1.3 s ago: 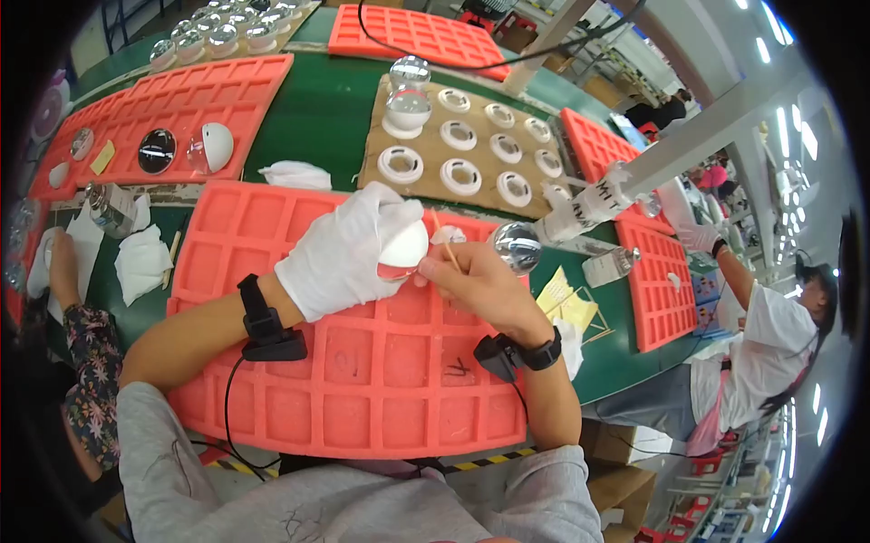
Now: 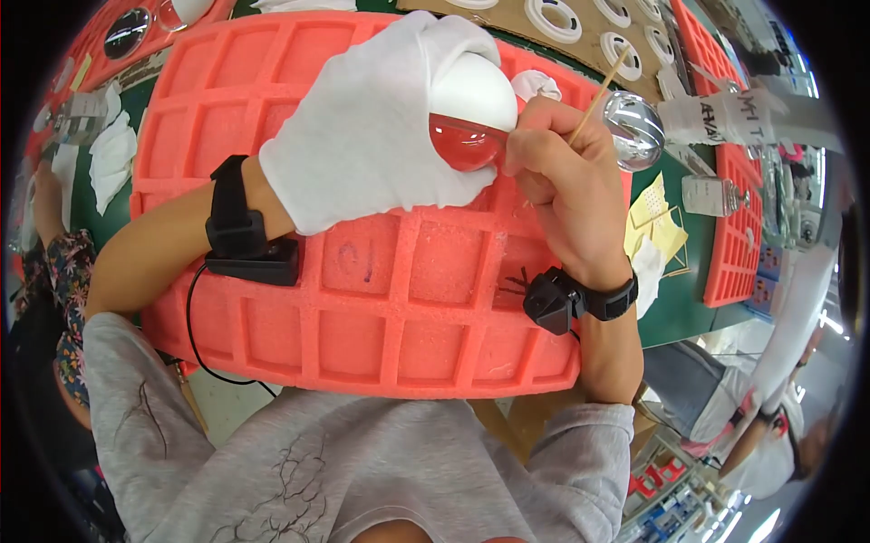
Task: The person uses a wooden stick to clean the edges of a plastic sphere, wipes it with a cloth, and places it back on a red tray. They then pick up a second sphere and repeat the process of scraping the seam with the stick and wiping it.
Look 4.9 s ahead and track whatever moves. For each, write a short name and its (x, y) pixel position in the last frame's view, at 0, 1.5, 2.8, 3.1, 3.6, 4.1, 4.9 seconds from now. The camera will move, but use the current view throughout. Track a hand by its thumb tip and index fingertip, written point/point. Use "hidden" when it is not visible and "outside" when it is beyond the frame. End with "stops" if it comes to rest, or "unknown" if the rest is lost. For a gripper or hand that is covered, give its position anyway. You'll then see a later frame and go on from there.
white and clear plastic sphere: (466, 113) (476, 166) (489, 189) (488, 203) (486, 197) (493, 198) (494, 198)
thin wooden stick: (578, 129) (640, 104) (626, 107) (635, 135) (607, 128) (632, 159) (611, 138)
left hand: (477, 153)/(505, 65) (462, 240)/(514, 155) (501, 205)/(511, 161) (488, 223)/(521, 159) (486, 222)/(513, 172) stops
right hand: (511, 142)/(512, 159) (701, 69)/(643, 139) (681, 79)/(629, 144) (691, 113)/(625, 178) (664, 98)/(625, 168) (692, 130)/(628, 196) (684, 102)/(638, 171)

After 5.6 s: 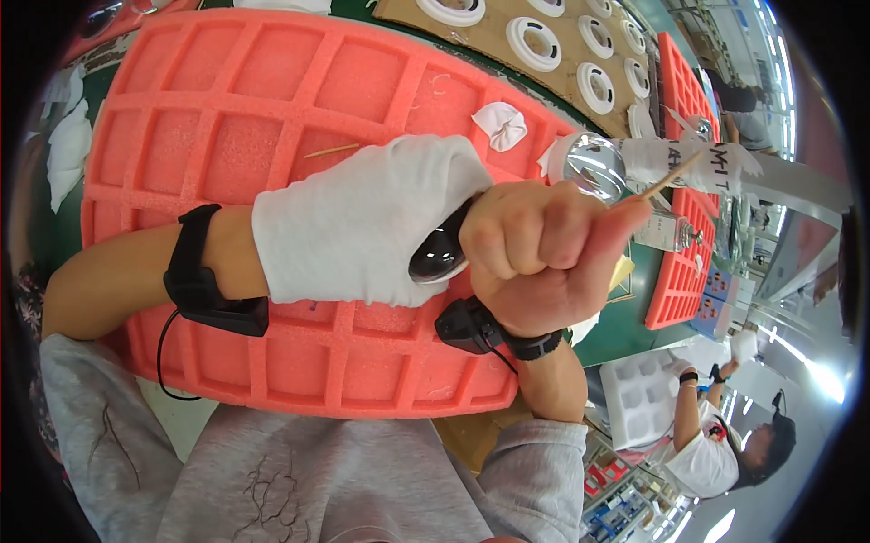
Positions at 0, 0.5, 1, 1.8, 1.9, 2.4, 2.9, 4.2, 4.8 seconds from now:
white and clear plastic sphere: (447, 238) (444, 234) (443, 233) (465, 229) (470, 227) (460, 235) (455, 243) (436, 223) (437, 241)
thin wooden stick: (593, 221) (594, 212) (614, 216) (495, 201) (500, 199) (535, 228) (533, 269) (597, 171) (602, 221)
left hand: (441, 259)/(472, 203) (440, 256)/(462, 203) (442, 264)/(465, 211) (454, 249)/(462, 208) (447, 245)/(453, 208) (445, 250)/(454, 209) (441, 258)/(462, 216) (430, 291)/(480, 188) (416, 261)/(458, 202)
right hand: (650, 204)/(563, 264) (654, 198)/(574, 249) (691, 191)/(624, 257) (496, 256)/(524, 253) (500, 262)/(526, 262) (487, 262)/(503, 273) (480, 280)/(486, 279) (674, 154)/(595, 218) (675, 208)/(569, 265)

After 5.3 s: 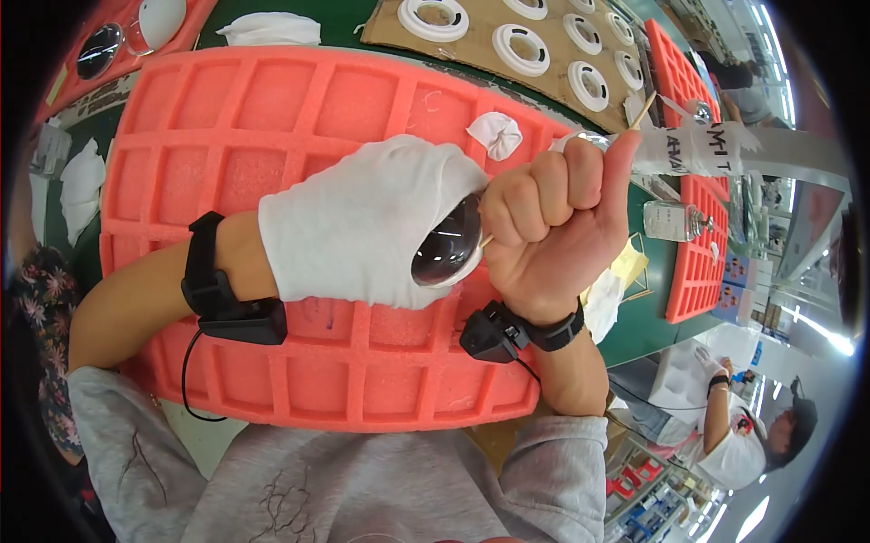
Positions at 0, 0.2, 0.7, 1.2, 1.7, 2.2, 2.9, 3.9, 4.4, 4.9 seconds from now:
white and clear plastic sphere: (447, 238) (445, 241) (447, 249) (454, 250) (436, 248) (458, 249) (453, 253) (467, 252) (453, 247) (446, 241)
thin wooden stick: (568, 170) (588, 190) (589, 251) (598, 244) (554, 188) (588, 215) (579, 213) (585, 256) (578, 200) (567, 230)
left hand: (436, 262)/(461, 201) (438, 261)/(462, 203) (436, 261)/(468, 208) (436, 265)/(471, 210) (447, 253)/(450, 213) (443, 256)/(469, 206) (441, 265)/(459, 217) (453, 250)/(456, 217) (445, 256)/(445, 224) (447, 254)/(452, 211)
right hand: (638, 135)/(582, 211) (658, 161)/(582, 230) (682, 233)/(567, 283) (684, 252)/(565, 286) (626, 163)/(562, 234) (676, 178)/(599, 246) (665, 173)/(591, 243) (692, 211)/(588, 267) (654, 159)/(594, 228) (652, 196)/(566, 263)

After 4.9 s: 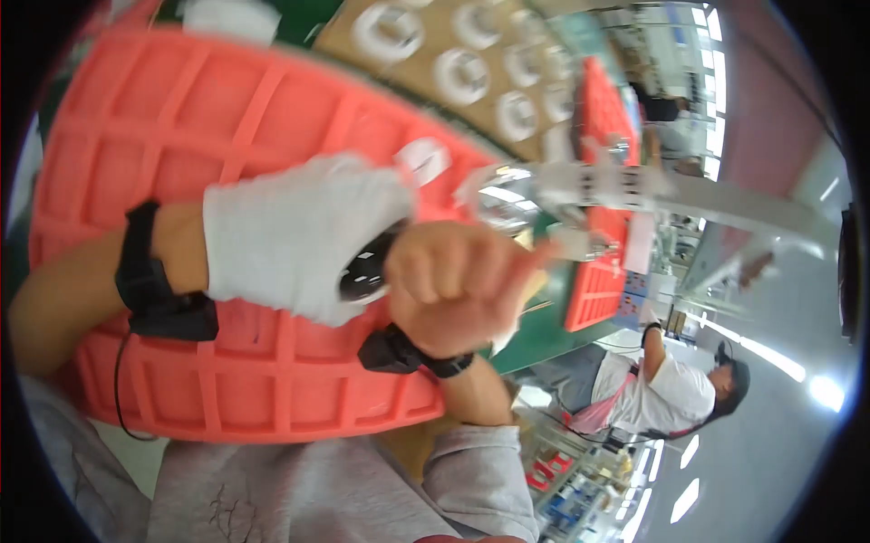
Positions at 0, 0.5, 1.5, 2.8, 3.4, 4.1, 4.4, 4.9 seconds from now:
white and clear plastic sphere: (372, 262) (374, 247) (376, 235) (350, 216) (356, 221) (359, 236) (363, 233) (369, 249)
thin wooden stick: (483, 261) (441, 256) (340, 216) (356, 224) (349, 242) (319, 206) (330, 192) (398, 277)
left hand: (372, 273)/(380, 235) (377, 268)/(376, 220) (379, 282)/(375, 227) (360, 261)/(373, 188) (370, 265)/(381, 194) (382, 280)/(388, 218) (371, 272)/(391, 212) (366, 280)/(378, 217)
right hand: (559, 236)/(481, 288) (417, 266)/(424, 250) (400, 249)/(415, 231) (377, 249)/(392, 237) (390, 255)/(399, 235) (379, 240)/(383, 223) (385, 239)/(393, 221) (399, 274)/(411, 272)

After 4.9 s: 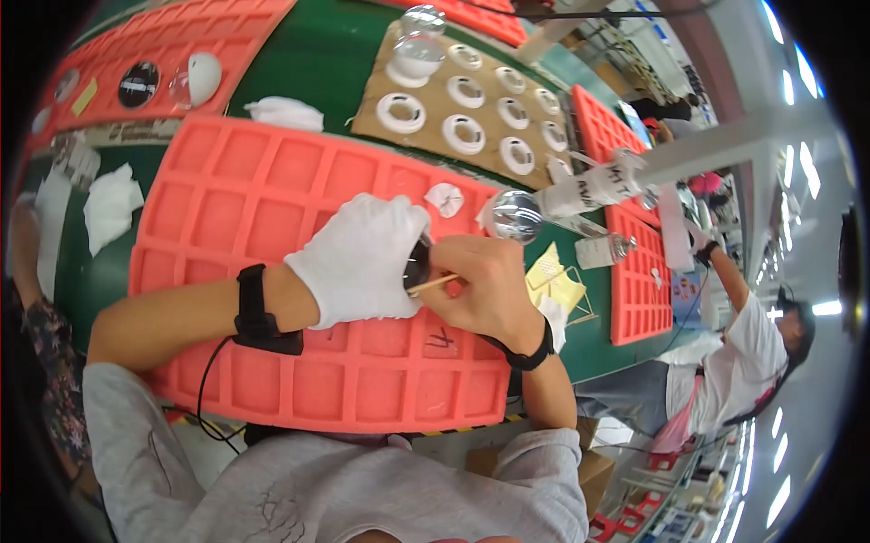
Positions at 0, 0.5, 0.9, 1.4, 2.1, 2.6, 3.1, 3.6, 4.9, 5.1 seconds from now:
white and clear plastic sphere: (411, 265) (418, 269) (420, 267) (401, 252) (397, 253) (402, 247) (389, 260) stops
thin wooden stick: (435, 282) (480, 309) (470, 273) (401, 221) (396, 224) (413, 240) (415, 213) (412, 235) (422, 237) (422, 239)
left hand: (411, 289)/(414, 240) (407, 288)/(416, 236) (409, 283)/(413, 236) (416, 272)/(413, 235) (412, 291)/(414, 237) (407, 295)/(422, 234) (363, 291)/(408, 248) (344, 291)/(384, 258) (368, 302)/(388, 261) (375, 305)/(396, 256)
right hand: (436, 281)/(444, 276) (450, 287)/(449, 279) (451, 278)/(453, 272) (422, 255)/(426, 247) (410, 274)/(424, 263) (418, 261)/(425, 268) (411, 232)/(412, 204) (402, 290)/(394, 229) (397, 286)/(401, 226) (401, 286)/(401, 229)

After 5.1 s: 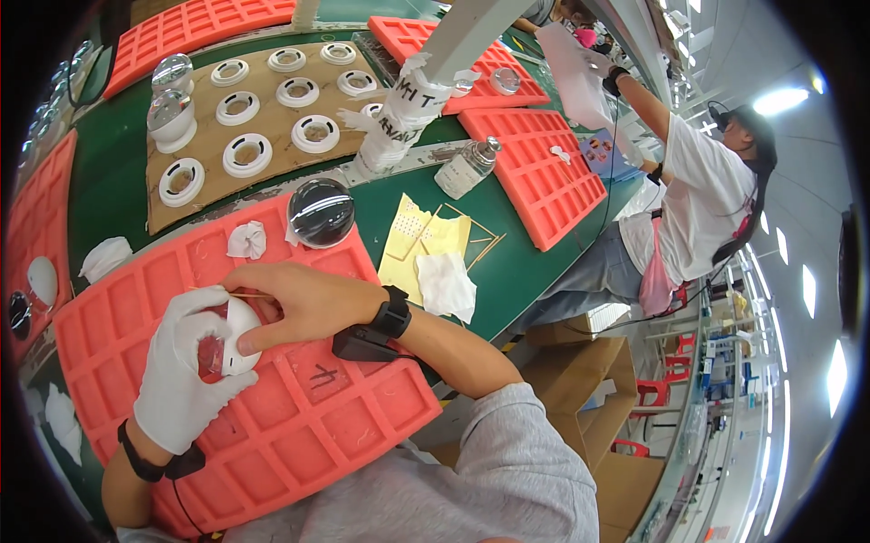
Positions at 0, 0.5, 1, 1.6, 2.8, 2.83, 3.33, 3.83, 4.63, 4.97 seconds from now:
white and clear plastic sphere: (227, 337) (230, 336) (238, 336) (239, 335) (247, 340) (250, 339) (250, 341) (249, 343) (256, 346) (259, 346)
thin wooden stick: (247, 295) (253, 293) (269, 294) (266, 288) (290, 317) (291, 321) (294, 275) (291, 250) (289, 262) (283, 270)
left hand: (247, 382)/(221, 339) (248, 379)/(223, 330) (258, 375)/(227, 335) (262, 379)/(241, 305) (265, 370)/(259, 306) (265, 365)/(259, 306) (266, 350)/(253, 308) (272, 364)/(257, 318) (277, 363)/(257, 311) (273, 364)/(258, 307)
right hand: (251, 355)/(229, 296) (250, 354)/(234, 300) (265, 346)/(235, 293) (260, 306)/(238, 272) (271, 310)/(294, 310) (270, 316)/(295, 315) (258, 272)/(281, 279) (247, 286)/(268, 291) (249, 295)/(270, 298) (248, 294)/(272, 300)

